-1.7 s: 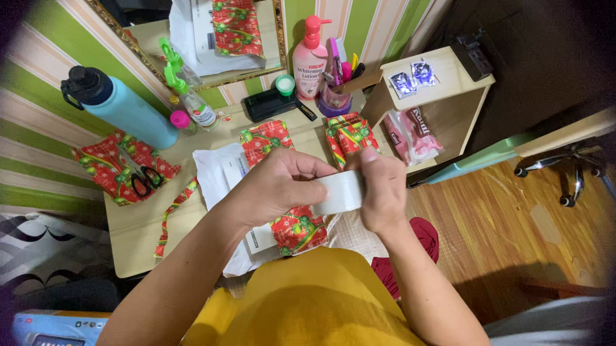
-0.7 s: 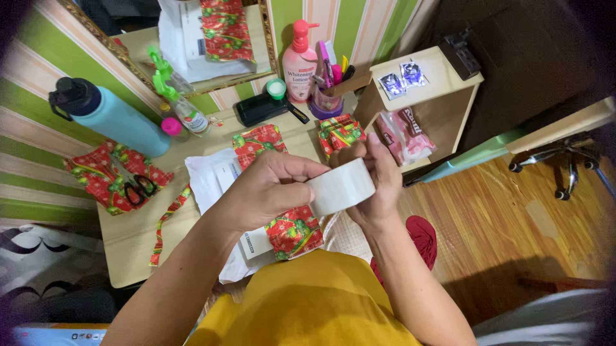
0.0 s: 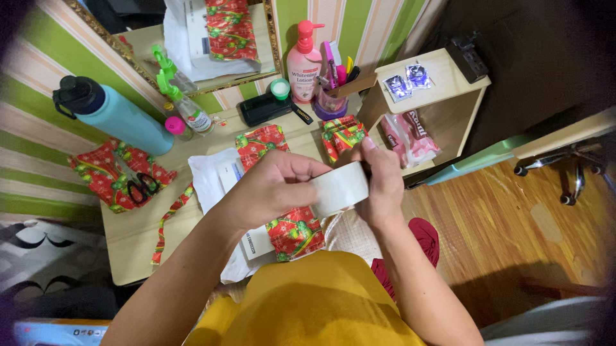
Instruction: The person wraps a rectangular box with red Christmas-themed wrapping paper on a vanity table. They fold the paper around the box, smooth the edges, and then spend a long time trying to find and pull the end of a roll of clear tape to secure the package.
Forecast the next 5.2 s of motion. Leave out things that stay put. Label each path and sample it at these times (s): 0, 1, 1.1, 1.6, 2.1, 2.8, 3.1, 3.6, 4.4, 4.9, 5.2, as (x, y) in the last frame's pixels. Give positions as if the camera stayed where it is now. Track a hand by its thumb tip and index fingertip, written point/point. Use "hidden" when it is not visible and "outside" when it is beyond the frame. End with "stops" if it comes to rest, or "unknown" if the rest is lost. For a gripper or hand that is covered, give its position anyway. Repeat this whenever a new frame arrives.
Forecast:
roll of clear tape: (339, 189) (339, 190) (342, 191) (331, 189) (340, 190) (332, 201) (337, 199) (332, 194) (338, 191) (325, 184) (315, 175)
left hand: (317, 192)/(340, 182) (328, 191)/(347, 187) (329, 191)/(352, 183) (329, 203)/(337, 195) (317, 209)/(333, 202) (323, 209)/(337, 216) (326, 210)/(340, 219) (313, 213)/(333, 216) (315, 203)/(336, 206) (309, 195)/(325, 204) (305, 191)/(313, 196)
right hand: (371, 141)/(352, 167) (372, 149)/(349, 177) (379, 144)/(352, 175) (361, 156)/(345, 183) (377, 147)/(354, 167) (354, 166)/(343, 189) (364, 161)/(346, 187) (377, 149)/(349, 170) (367, 145)/(349, 164) (347, 143)/(339, 171) (339, 136)/(330, 162)

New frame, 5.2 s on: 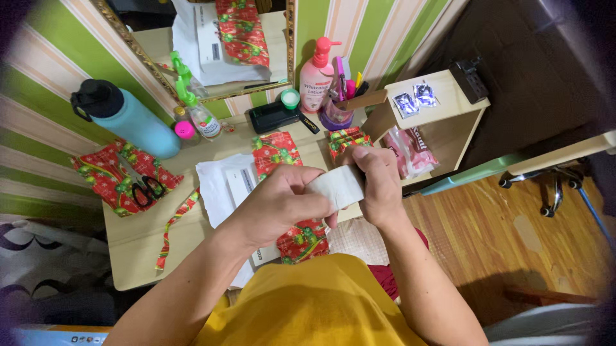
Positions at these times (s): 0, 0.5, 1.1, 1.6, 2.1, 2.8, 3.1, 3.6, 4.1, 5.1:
roll of clear tape: (337, 188) (313, 192) (301, 195) (323, 192) (324, 188) (309, 186) (325, 178) (329, 184) (323, 193) (300, 185)
left hand: (329, 205)/(336, 209) (300, 211)/(314, 217) (288, 205)/(302, 218) (307, 201)/(319, 213) (312, 199)/(320, 209) (314, 192)/(314, 202) (306, 189)/(317, 199) (311, 192)/(324, 205) (312, 198)/(323, 209) (320, 141)/(292, 166)
right hand: (362, 151)/(349, 175) (343, 148)/(328, 176) (319, 158)/(310, 183) (348, 154)/(332, 180) (346, 153)/(335, 178) (321, 164)/(326, 180) (356, 140)/(340, 161) (352, 146)/(332, 170) (342, 160)/(340, 187) (320, 186)/(306, 184)

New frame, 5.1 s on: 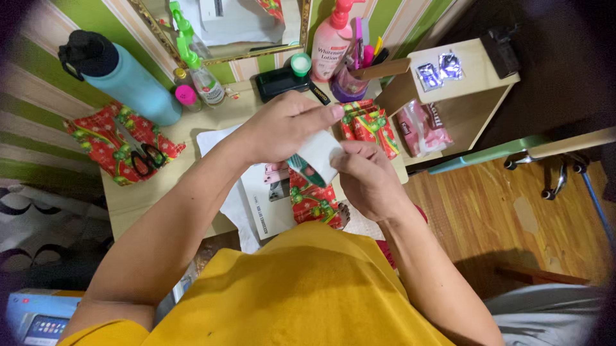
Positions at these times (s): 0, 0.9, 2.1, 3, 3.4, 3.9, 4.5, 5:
left hand: (340, 112)/(307, 139) (345, 121)/(316, 140) (338, 117)/(318, 138) (341, 122)/(322, 143) (343, 125)/(328, 146) (344, 128)/(331, 148) (342, 126)/(333, 140) (338, 121)/(338, 134)

